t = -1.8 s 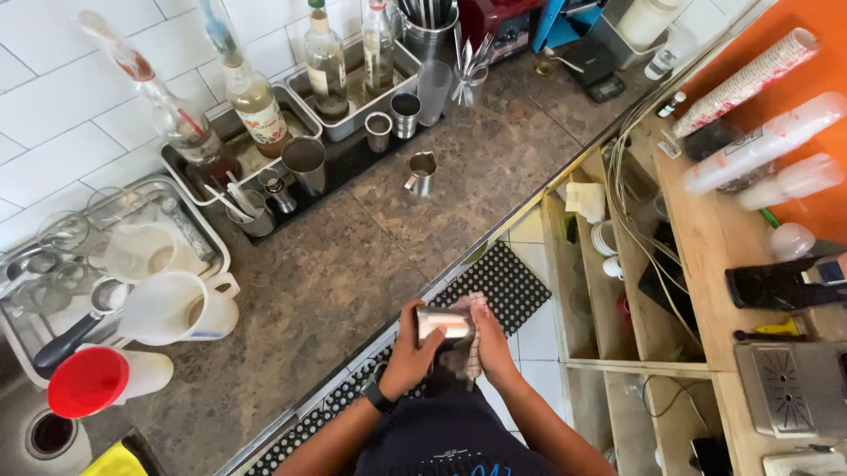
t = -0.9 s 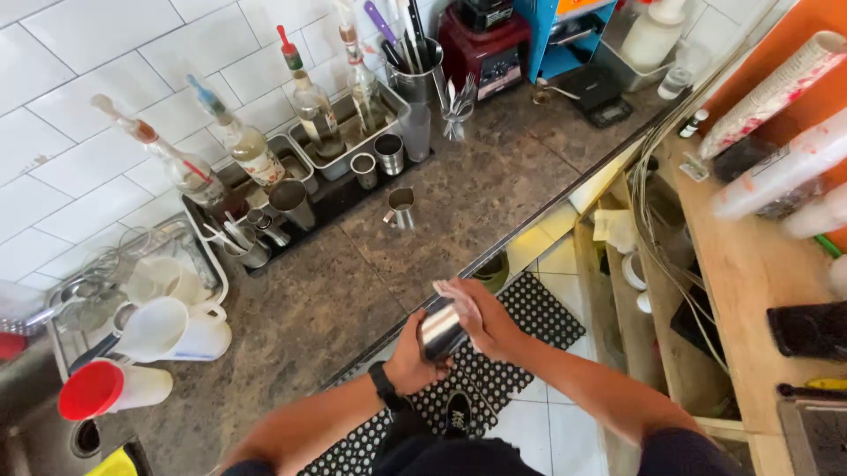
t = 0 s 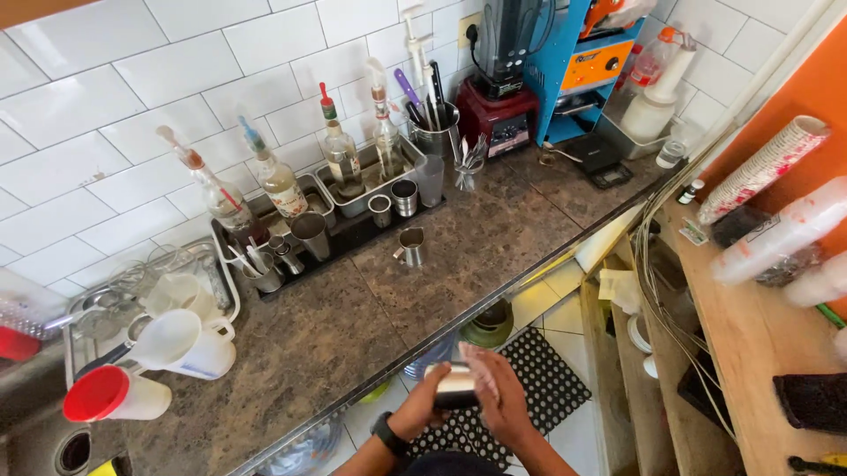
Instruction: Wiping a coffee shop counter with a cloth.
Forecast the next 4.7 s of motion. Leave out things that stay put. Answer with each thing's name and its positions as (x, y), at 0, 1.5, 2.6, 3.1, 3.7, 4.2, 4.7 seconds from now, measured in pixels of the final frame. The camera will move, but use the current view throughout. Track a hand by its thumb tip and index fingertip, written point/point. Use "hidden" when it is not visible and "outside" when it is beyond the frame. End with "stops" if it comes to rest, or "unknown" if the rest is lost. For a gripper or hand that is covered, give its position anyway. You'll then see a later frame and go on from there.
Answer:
steel shaker tin: (455, 385) (461, 370) (386, 343) (329, 335) (277, 227) (297, 239) (304, 255)
red-and-white checkered cloth: (482, 373) (480, 398) (447, 397) (413, 345) (384, 332) (377, 333) (376, 332)
left hand: (442, 366)/(450, 372) (448, 372)/(440, 347) (409, 353)/(366, 315) (347, 340)/(311, 317) (296, 231)/(253, 205) (306, 247)/(283, 219) (314, 271)/(291, 235)
right hand: (477, 381)/(473, 357) (492, 359)/(472, 340) (467, 349)/(442, 344) (405, 327)/(419, 310) (373, 347)/(377, 320) (366, 346)/(371, 318) (366, 346)/(370, 320)

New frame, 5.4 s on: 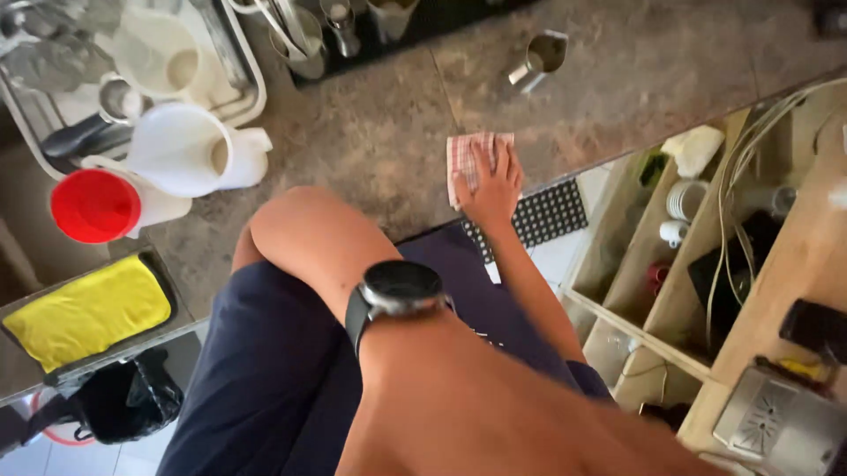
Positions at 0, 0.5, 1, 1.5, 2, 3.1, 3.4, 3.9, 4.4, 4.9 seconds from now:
small steel milk pitcher: (540, 59) (540, 59) (540, 59) (540, 59) (593, 121) (563, 170) (539, 188) (489, 217) (482, 186) (475, 170)
red-and-white checkered cloth: (476, 164) (489, 163) (500, 174) (629, 165) (668, 132) (593, 193) (547, 214) (517, 247) (499, 213) (485, 211)
left hand: (533, 264)/(596, 182) (541, 257)/(578, 197) (630, 251)/(673, 199) (578, 115)/(557, 40) (622, 129)/(595, 94) (576, 155)/(558, 141) (551, 182)/(547, 147) (487, 202)/(497, 175) (517, 194)/(481, 152) (487, 167)/(457, 141)
right hand: (455, 175)/(472, 144) (466, 173)/(489, 143) (480, 193)/(502, 160) (644, 171)/(647, 155) (669, 143)/(648, 102) (613, 158)/(585, 147) (570, 177)/(538, 169) (522, 204)/(488, 190) (502, 205)/(493, 190) (477, 205)/(502, 163)

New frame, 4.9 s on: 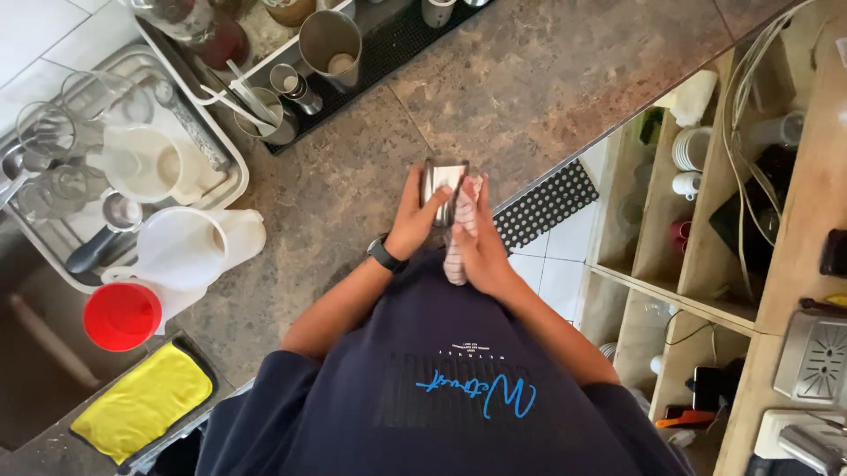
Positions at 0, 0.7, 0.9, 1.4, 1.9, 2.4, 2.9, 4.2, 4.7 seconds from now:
small steel milk pitcher: (445, 189) (418, 193) (422, 196) (444, 216) (447, 210) (457, 219) (457, 230) (482, 197) (546, 119)
red-and-white checkered cloth: (462, 227) (466, 231) (499, 206) (480, 240) (463, 243) (461, 253) (461, 270) (520, 220) (590, 153)
left hand: (454, 184)/(424, 164) (414, 174)/(418, 174) (415, 182)/(426, 172) (460, 205)/(448, 192) (464, 227)/(444, 192) (480, 250)/(457, 193) (474, 272)/(457, 210) (506, 208)/(473, 172) (587, 126)/(536, 92)
right hand: (453, 225)/(466, 177) (453, 211)/(452, 191) (534, 169)/(502, 159) (477, 209)/(478, 189) (471, 206)/(460, 181) (481, 207)/(466, 191) (457, 234)/(453, 221) (548, 170)/(516, 172) (624, 81)/(582, 128)

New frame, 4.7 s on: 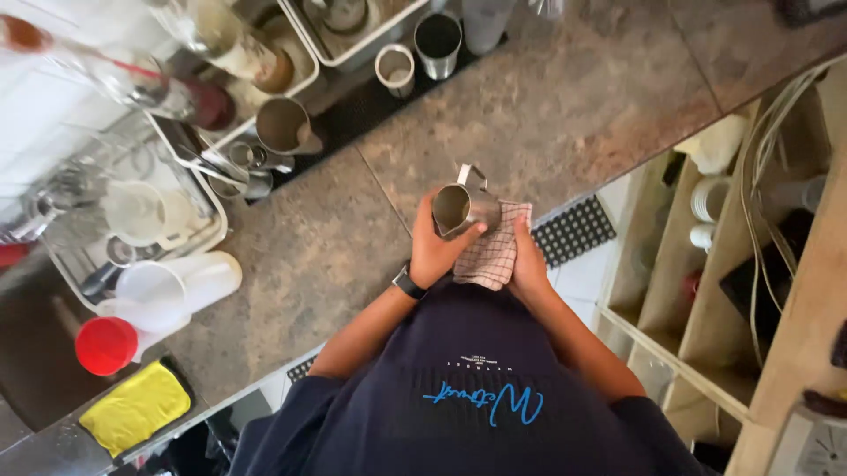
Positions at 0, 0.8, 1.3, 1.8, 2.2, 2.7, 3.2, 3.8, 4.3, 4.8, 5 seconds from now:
small steel milk pitcher: (463, 210) (433, 180) (443, 167) (437, 167) (446, 175) (442, 172) (437, 183) (441, 187) (426, 179) (432, 186) (416, 185)
red-and-white checkered cloth: (492, 251) (469, 208) (475, 202) (474, 198) (479, 190) (470, 197) (464, 205) (468, 213) (460, 204) (472, 206) (463, 207)
left hand: (487, 228)/(447, 188) (448, 187)/(411, 164) (453, 175)/(414, 148) (442, 176)/(409, 150) (448, 193)/(418, 161) (440, 186)/(416, 157) (433, 186)/(422, 169) (428, 187)/(422, 167) (407, 172)/(388, 177) (413, 176)/(395, 175) (403, 166)/(399, 169)
right hand: (511, 195)/(499, 220) (472, 177)/(470, 172) (486, 167)/(489, 170) (491, 179)/(471, 162) (497, 148)/(470, 143) (487, 159)/(463, 145) (471, 171)/(455, 141) (481, 163)/(455, 141) (466, 167)/(455, 150) (465, 163)/(471, 166) (451, 184)/(454, 181)

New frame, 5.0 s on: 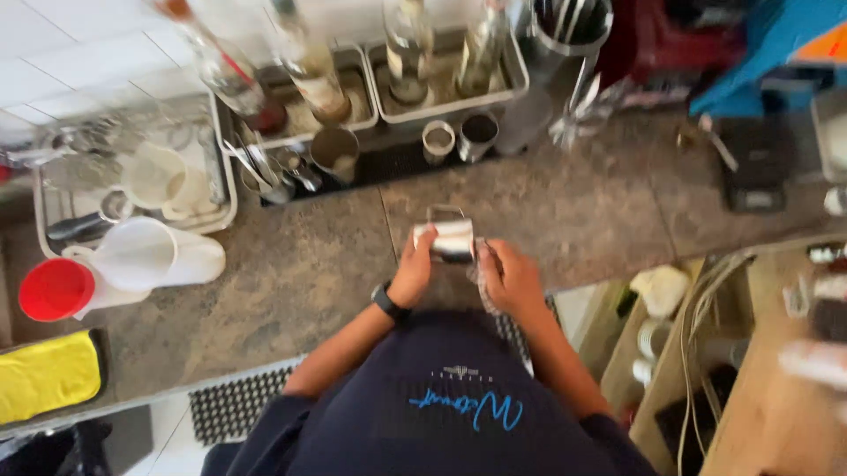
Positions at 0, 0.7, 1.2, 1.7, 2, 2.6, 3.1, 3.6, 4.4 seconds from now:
small steel milk pitcher: (446, 241) (451, 245) (446, 242) (454, 269) (451, 272) (456, 266) (476, 266) (475, 251) (470, 246)
red-and-white checkered cloth: (484, 275) (493, 278) (489, 283) (521, 288) (529, 287) (529, 273) (533, 291) (532, 285) (542, 251)
left hand: (443, 221)/(430, 221) (434, 228)/(446, 232) (431, 229)/(432, 224) (446, 265)/(453, 234) (446, 273)/(453, 235) (458, 288)/(454, 231) (484, 292)/(488, 244) (482, 271)/(492, 250) (486, 274)/(489, 248)
right hand: (481, 251)/(482, 249) (483, 244)/(484, 237) (473, 268)/(473, 258) (496, 259)/(493, 252) (508, 280)/(503, 269) (513, 269)/(511, 258) (509, 268)/(510, 260) (512, 269)/(511, 259) (522, 246)/(528, 237)

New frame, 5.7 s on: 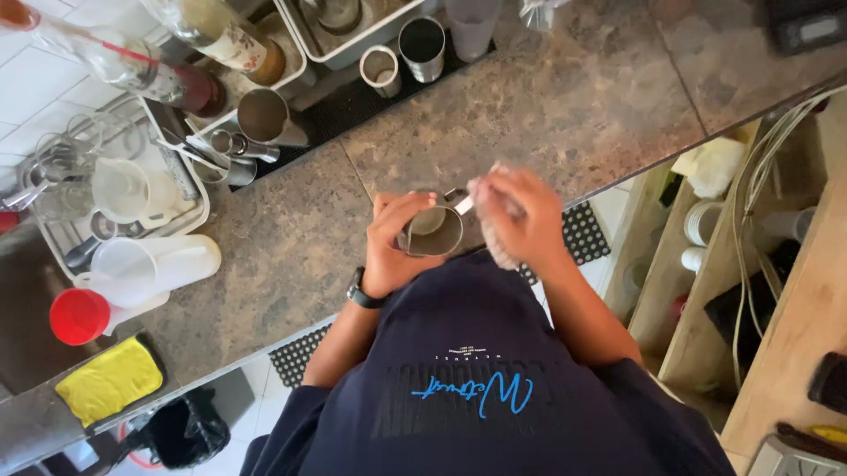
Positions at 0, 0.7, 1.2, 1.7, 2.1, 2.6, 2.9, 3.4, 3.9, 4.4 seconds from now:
small steel milk pitcher: (431, 227) (430, 224) (373, 173) (336, 85) (339, 86) (338, 82) (318, 87) (318, 87) hidden hidden
red-and-white checkered cloth: (498, 227) (464, 246) (468, 219) (486, 198) (494, 194) (501, 193) (512, 164) (533, 119) (463, 178) (428, 175)
left hand: (455, 249)/(434, 200) (450, 240)/(423, 195) (371, 197)/(379, 148) (347, 75)/(357, 61) (346, 72)/(349, 53) (344, 65)/(346, 49) (374, 166)/(385, 125) (319, 243)/(287, 224) (313, 238)/(281, 220) (311, 239)/(277, 220)
right hand: (483, 192)/(481, 180) (459, 203)/(470, 200) (468, 206)/(464, 180) (500, 180)/(481, 154) (519, 183)/(472, 173) (531, 175)/(517, 171) (512, 167)/(520, 125) (501, 126)/(518, 90) (431, 204)/(439, 167) (400, 198)/(404, 158)

